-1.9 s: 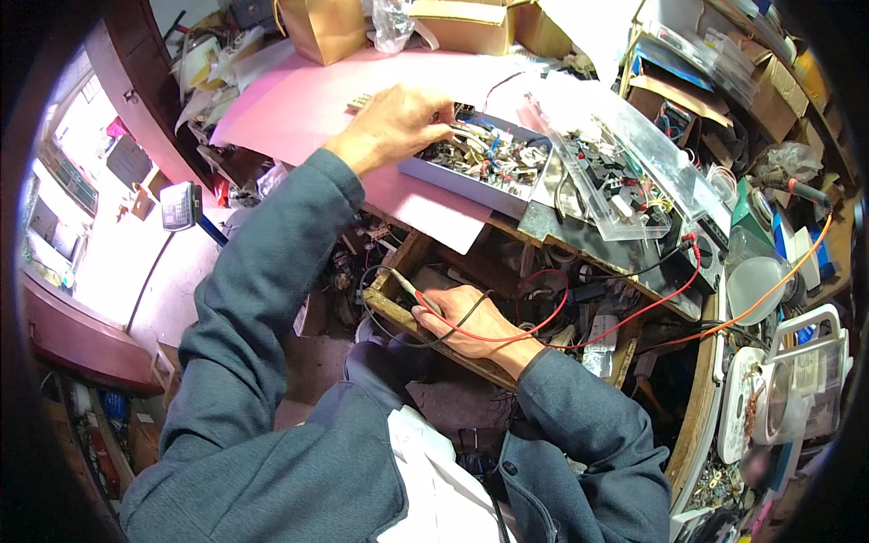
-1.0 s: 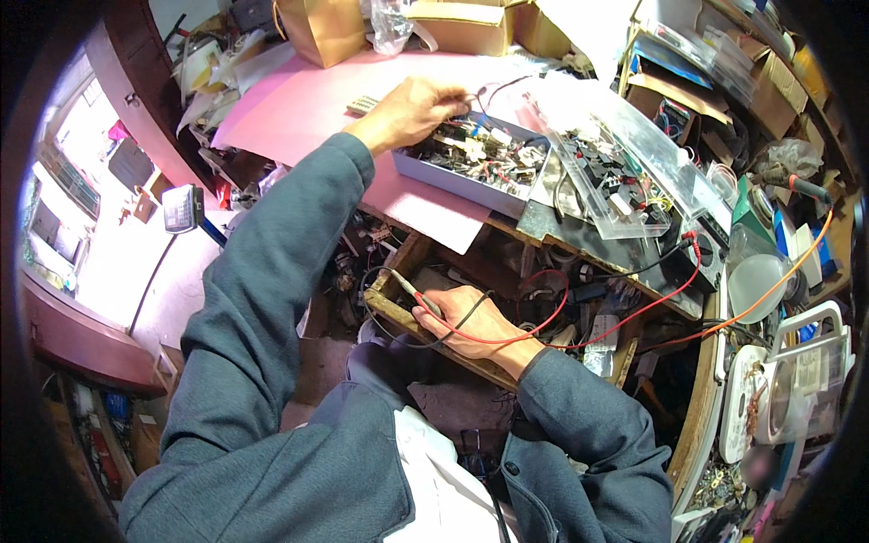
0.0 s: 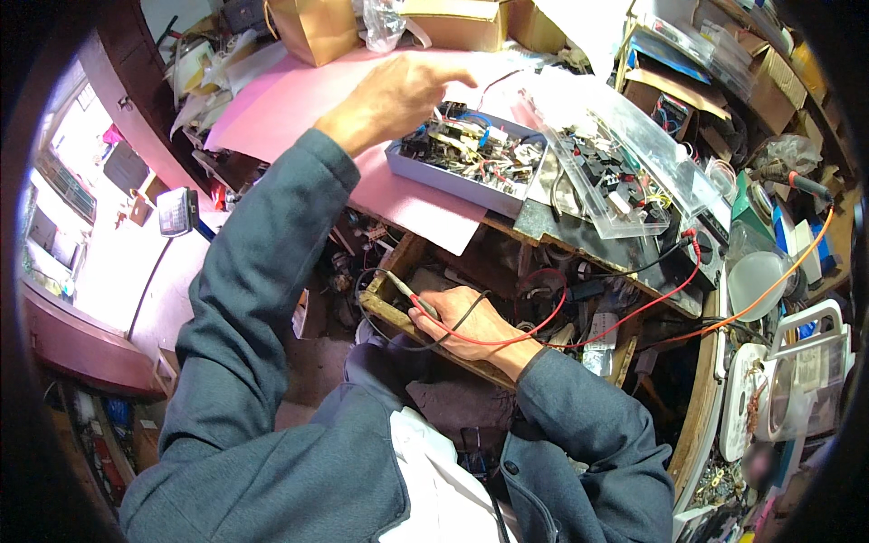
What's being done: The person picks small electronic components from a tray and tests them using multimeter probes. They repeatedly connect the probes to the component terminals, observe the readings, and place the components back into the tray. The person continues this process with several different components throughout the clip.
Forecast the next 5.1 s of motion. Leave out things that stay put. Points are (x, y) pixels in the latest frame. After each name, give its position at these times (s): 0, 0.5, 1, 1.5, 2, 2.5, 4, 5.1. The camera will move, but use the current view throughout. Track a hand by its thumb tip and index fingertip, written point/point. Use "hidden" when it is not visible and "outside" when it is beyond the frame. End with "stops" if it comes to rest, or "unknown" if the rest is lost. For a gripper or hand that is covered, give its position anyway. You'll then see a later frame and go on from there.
red and black multimeter probes: (414, 299) (414, 298) (413, 299) (409, 297) (412, 298) (418, 301) (427, 294) (474, 310)
small metal component with red and black wires: hidden hidden (470, 101) (453, 58) (454, 61) (427, 59) (370, 116) (262, 226)
left hand: (442, 88)/(469, 82) (486, 137)/(494, 125) (470, 111)/(482, 88) (450, 73)/(464, 52) (443, 78)/(448, 50) (416, 67)/(429, 47) (352, 118)/(366, 101) (253, 227)/(261, 218)
right hand: (414, 313)/(434, 318) (415, 316)/(430, 316) (411, 314)/(431, 318) (410, 316)/(425, 315) (412, 315)/(426, 315) (417, 314)/(434, 318) (432, 311)/(451, 309) (491, 315)/(522, 308)

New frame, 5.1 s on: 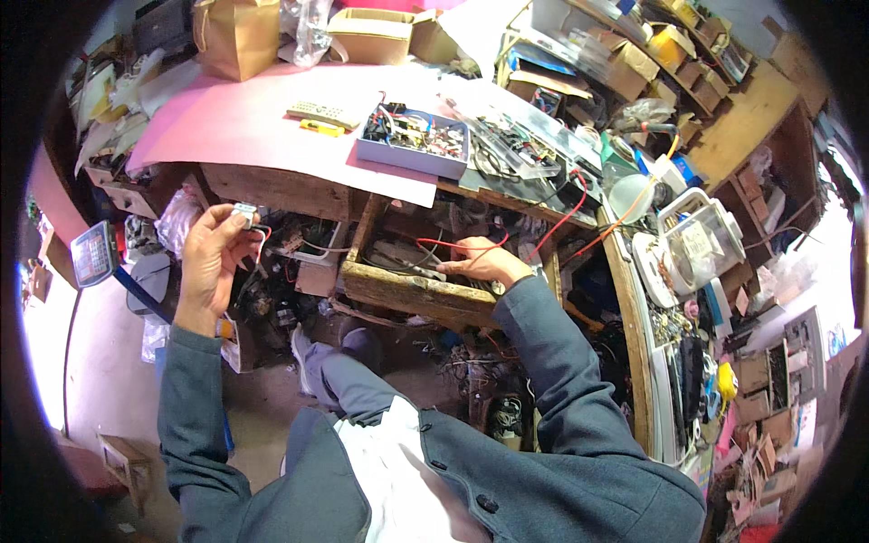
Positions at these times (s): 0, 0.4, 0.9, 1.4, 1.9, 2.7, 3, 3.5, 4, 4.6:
small metal component with red and black wires: (244, 214) (254, 252) (234, 279) (229, 306) (233, 323) (241, 311) (246, 311) (254, 296) (263, 289) (266, 247)
long screwdriver with black and yellow handle: hidden hidden hidden hidden hidden (545, 134) (559, 152) (567, 173) (570, 248) (465, 301)
left hand: (237, 215)/(240, 209) (248, 251)/(252, 245) (229, 280)/(232, 274) (225, 308)/(226, 301) (227, 324)/(227, 319) (237, 319)/(239, 301) (230, 306)/(245, 297) (241, 300)/(253, 285) (252, 292)/(267, 278) (251, 251)/(268, 239)
right hand: (440, 270)/(459, 263) (523, 227)/(526, 237) (539, 145)/(530, 152) (522, 147)/(515, 144) (544, 165)/(547, 168) (546, 156)/(549, 146) (562, 170)/(572, 170) (604, 183)/(584, 188) (593, 310)/(576, 287) (497, 381)/(508, 357)

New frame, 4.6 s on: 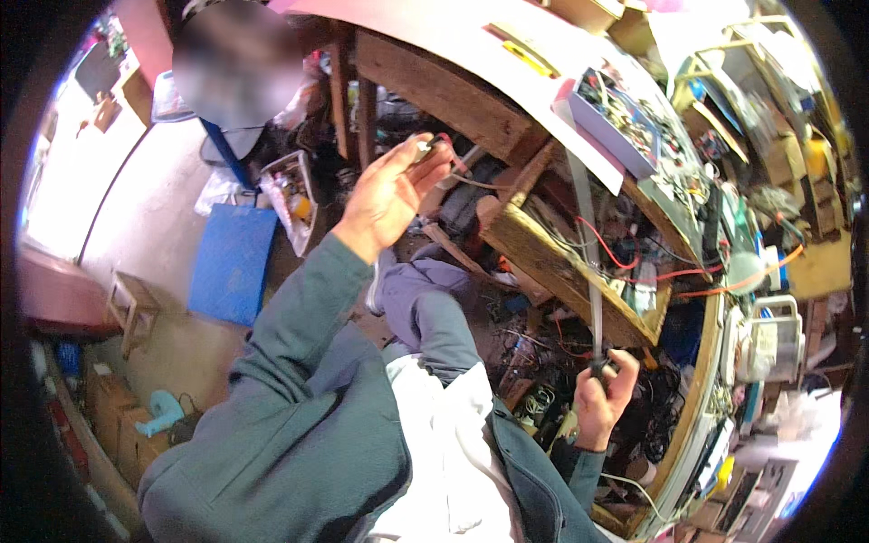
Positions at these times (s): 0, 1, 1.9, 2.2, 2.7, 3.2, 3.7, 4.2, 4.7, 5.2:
small metal component with red and black wires: (425, 148) (401, 139) (384, 143) (385, 144) (392, 163) (410, 178) (402, 179) stops
long screwdriver with black and yellow handle: (595, 292) (491, 282) (478, 285) (467, 294) (464, 305) (461, 316) (471, 309) stops
left hand: (406, 145)/(429, 140) (384, 136)/(405, 129) (376, 141)/(393, 135) (373, 145)/(392, 139) (383, 159)/(399, 155) (407, 175)/(423, 174) (396, 176)/(415, 171) stops
right hand: (589, 379)/(608, 361) (530, 376)/(537, 347) (526, 367)/(525, 347) (524, 371)/(498, 358) (494, 380)/(485, 362) (470, 365)/(462, 363) (477, 350)/(491, 347) (473, 351)/(490, 347) (470, 341)/(481, 341) (474, 340)/(483, 344)

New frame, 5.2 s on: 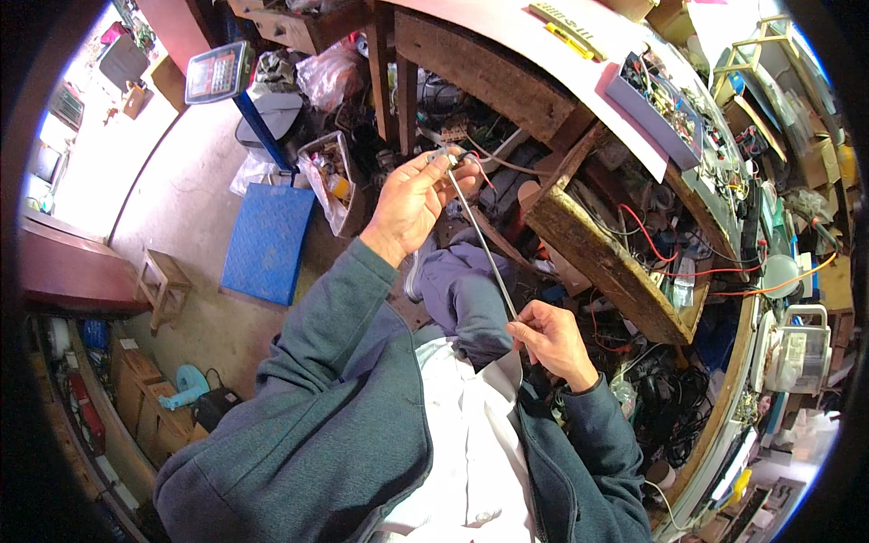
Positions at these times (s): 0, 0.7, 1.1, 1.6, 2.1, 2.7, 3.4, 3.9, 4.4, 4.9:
small metal component with red and black wires: (445, 159) (498, 230) (503, 234) (495, 224) (449, 180) (450, 178) (455, 172) (452, 184) (442, 173) (427, 163)
long screwdriver with black and yellow handle: (505, 292) (541, 219) (554, 223) (518, 207) (514, 303) (508, 314) (498, 317) (495, 326) (490, 306) (490, 291)
left hand: (439, 154)/(460, 152) (497, 233)/(513, 223) (498, 236)/(513, 226) (484, 215)/(513, 220) (436, 176)/(462, 174) (435, 173)/(461, 168) (440, 175)/(463, 166) (439, 181)/(457, 173) (432, 173)/(448, 164) (417, 162)/(431, 152)
right hand: (512, 326)/(521, 331) (513, 241)/(508, 248) (514, 249)/(516, 248) (493, 260)/(500, 251) (525, 335)/(524, 297) (521, 350)/(507, 324) (514, 350)/(495, 356) (510, 350)/(482, 341) (498, 339)/(498, 325) (497, 320)/(507, 331)

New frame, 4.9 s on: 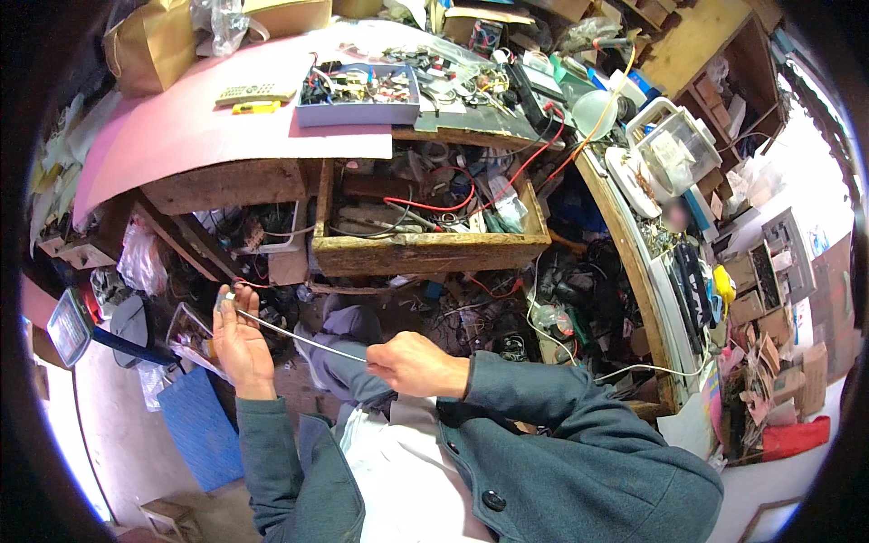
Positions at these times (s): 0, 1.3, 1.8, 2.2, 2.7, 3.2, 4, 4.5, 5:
small metal component with red and black wires: (228, 297) (217, 291) (220, 294) (222, 295) (237, 298) (229, 295) (243, 300) (325, 340) (327, 318)
long screwdriver with black and yellow handle: (342, 354) (342, 369) (337, 367) (340, 363) (360, 368) (357, 354) (353, 338) (320, 294) (523, 216)
left hand: (220, 303)/(225, 285) (211, 295)/(217, 279) (212, 298)/(217, 283) (217, 297)/(223, 283) (230, 302)/(235, 288) (220, 298)/(229, 284) (234, 301)/(245, 286) (315, 329)/(335, 324) (312, 305)/(339, 308)
right hand: (366, 371)/(383, 371) (368, 385)/(377, 398) (370, 389)/(381, 388) (373, 385)/(385, 382) (383, 389)/(394, 384) (378, 374)/(388, 361) (374, 356)/(383, 352) (326, 326)/(333, 326) (507, 239)/(511, 241)

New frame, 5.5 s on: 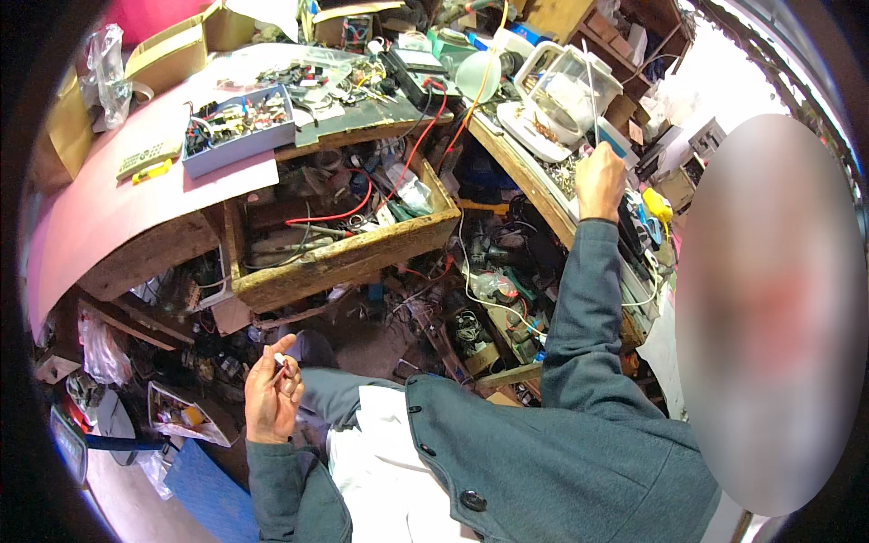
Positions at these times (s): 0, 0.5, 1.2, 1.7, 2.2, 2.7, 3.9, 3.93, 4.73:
small metal component with red and black wires: (281, 360) (319, 354) (313, 337) (315, 340) (314, 326) (315, 332) (258, 361) (253, 362) (245, 322)
long screwdriver with black and yellow handle: (597, 143) (316, 302) (303, 309) (303, 311) (322, 283) (312, 293) (406, 105) (404, 101) (346, 128)
left hand: (265, 346)/(290, 340) (311, 350)/(323, 338) (300, 341)/(313, 328) (308, 344)/(319, 336) (309, 344)/(322, 341) (304, 344)/(318, 336) (246, 364)/(262, 360) (241, 364)/(259, 359) (233, 328)/(248, 316)
right hand: (590, 154)/(592, 156) (336, 335)/(342, 317) (327, 338)/(324, 326) (328, 344)/(322, 332) (327, 323)/(325, 321) (326, 322)/(329, 332) (406, 106)/(400, 92) (403, 104)/(396, 92) (281, 338)/(272, 322)

